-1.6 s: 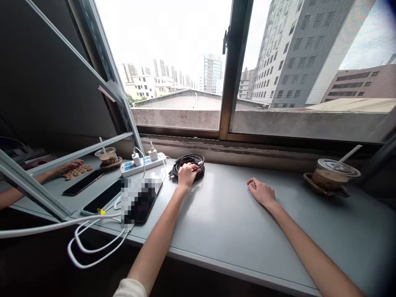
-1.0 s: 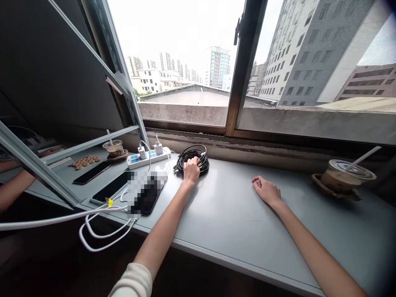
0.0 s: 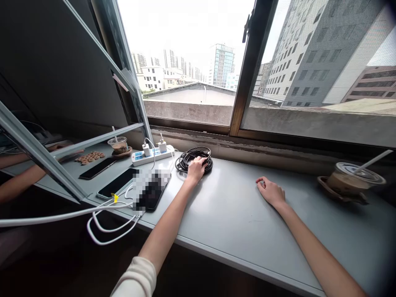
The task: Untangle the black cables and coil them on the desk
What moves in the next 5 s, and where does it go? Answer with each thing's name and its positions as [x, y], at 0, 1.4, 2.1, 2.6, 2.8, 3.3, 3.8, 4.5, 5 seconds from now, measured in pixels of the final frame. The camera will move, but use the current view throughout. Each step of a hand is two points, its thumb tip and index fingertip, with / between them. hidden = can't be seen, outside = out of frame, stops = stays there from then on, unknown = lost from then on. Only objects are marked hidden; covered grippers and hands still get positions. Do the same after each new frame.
short black cable: [196, 158] [196, 159] [192, 140] [205, 120] [211, 134] [220, 187] [220, 187] [234, 197] [227, 164]
left hand: [207, 164]/[208, 159] [210, 161]/[204, 169] [188, 111]/[193, 112] [204, 63]/[212, 60] [237, 155]/[238, 152] [198, 148]/[194, 144] [187, 160]/[186, 158] [225, 185]/[225, 193] [226, 134]/[226, 146]

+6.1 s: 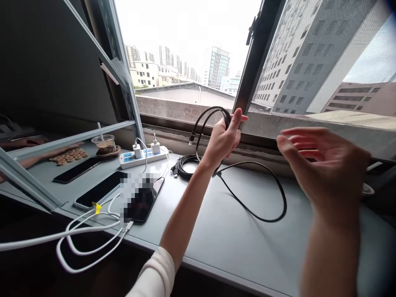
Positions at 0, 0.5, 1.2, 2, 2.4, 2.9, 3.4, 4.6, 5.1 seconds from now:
short black cable: [232, 163] [239, 148] [240, 126] [233, 144] [244, 156] [235, 158] [230, 160] [263, 159] [255, 151]
left hand: [241, 111]/[250, 121] [234, 103]/[236, 130] [206, 103]/[185, 133] [170, 100]/[176, 124] [227, 121]/[227, 136] [265, 122]/[253, 144] [254, 109]/[244, 153] [234, 174]/[217, 184] [241, 170]/[230, 199]
right hand: [277, 136]/[279, 137] [268, 151]/[263, 152] [336, 129]/[329, 131] [304, 128]/[293, 127] [309, 127]/[289, 121] [262, 141]/[243, 132] [267, 130]/[250, 130] [297, 125]/[288, 136] [283, 125]/[292, 121]

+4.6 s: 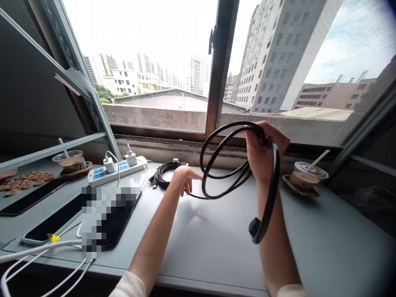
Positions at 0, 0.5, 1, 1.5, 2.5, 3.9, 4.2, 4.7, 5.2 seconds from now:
short black cable: [234, 161] [228, 154] [229, 153] [223, 165] [223, 163] [213, 160] [215, 166] [218, 154] [216, 176]
left hand: [211, 179]/[196, 191] [217, 173]/[210, 204] [214, 158]/[217, 143] [223, 152]/[219, 150] [222, 149]/[220, 147] [216, 132]/[195, 150] [216, 132]/[206, 151] [207, 150]/[207, 153] [206, 178]/[204, 166]
right hand: [247, 129]/[242, 140] [238, 130]/[246, 125] [246, 128]/[246, 136] [223, 139]/[228, 148] [223, 138]/[227, 133] [216, 153]/[218, 142] [217, 145]/[211, 138] [232, 141]/[231, 133] [222, 171]/[223, 169]

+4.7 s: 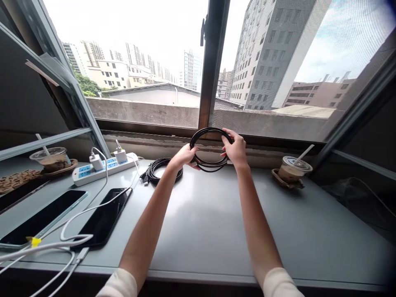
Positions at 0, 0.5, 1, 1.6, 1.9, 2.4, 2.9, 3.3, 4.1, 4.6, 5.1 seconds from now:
short black cable: [210, 149] [209, 172] [209, 177] [208, 177] [207, 178] [206, 177] [208, 176] stops
left hand: [198, 146]/[199, 149] [199, 174]/[196, 162] [219, 179]/[210, 166] [216, 181]/[209, 176] [215, 192]/[212, 184] [214, 190]/[213, 186] [216, 187]/[213, 183] [184, 169]/[174, 164] [178, 159]/[176, 162] [166, 144]/[167, 153] [157, 164]/[154, 164]
right hand: [223, 137]/[223, 129] [214, 167]/[216, 165] [215, 170]/[217, 167] [215, 178]/[219, 181] [216, 177]/[220, 180] [222, 180]/[224, 181] [220, 174]/[225, 174] [219, 169]/[224, 166] unknown

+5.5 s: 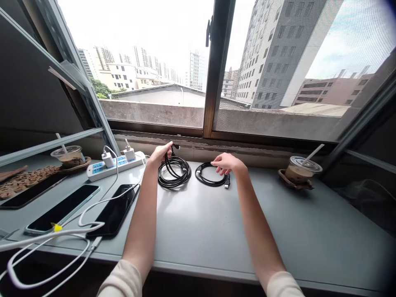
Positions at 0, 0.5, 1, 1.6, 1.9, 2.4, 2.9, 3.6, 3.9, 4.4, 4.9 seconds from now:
tangled black cable bundle: [174, 169] [181, 170] [185, 175] [189, 175] [189, 165] [186, 170] [186, 187] [214, 156] [216, 158] [208, 170] [212, 165]
left hand: [174, 144]/[172, 151] [193, 133]/[192, 139] unknown
right hand: [208, 165]/[212, 167] [180, 162]/[180, 156] [186, 162]/[188, 158] [190, 154]/[185, 148] [193, 149]/[188, 141] [195, 155]/[198, 132] [203, 154]/[197, 145] [230, 128]/[229, 112] [234, 126]/[233, 108] [214, 133]/[214, 125] [240, 129]/[239, 130]

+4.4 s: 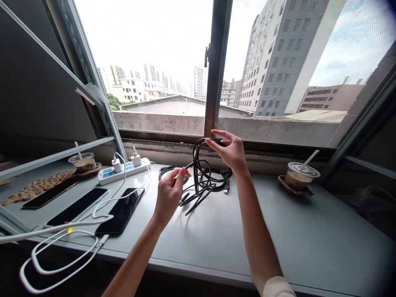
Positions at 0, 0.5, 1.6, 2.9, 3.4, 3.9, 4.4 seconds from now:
tangled black cable bundle: [203, 172] [207, 167] [215, 164] [252, 157] [240, 154] [210, 172] [203, 175]
left hand: [186, 170]/[190, 179] [130, 192]/[141, 213] [194, 184]/[192, 175] [138, 165]/[147, 171] [164, 194]/[162, 206] [196, 174]/[190, 167] [183, 161]/[187, 165]
right hand: [209, 140]/[211, 133] [235, 137]/[235, 138] [239, 124]/[234, 120] [290, 136]/[289, 135] [278, 124]/[278, 117] [229, 130]/[230, 126] [216, 135]/[215, 133]

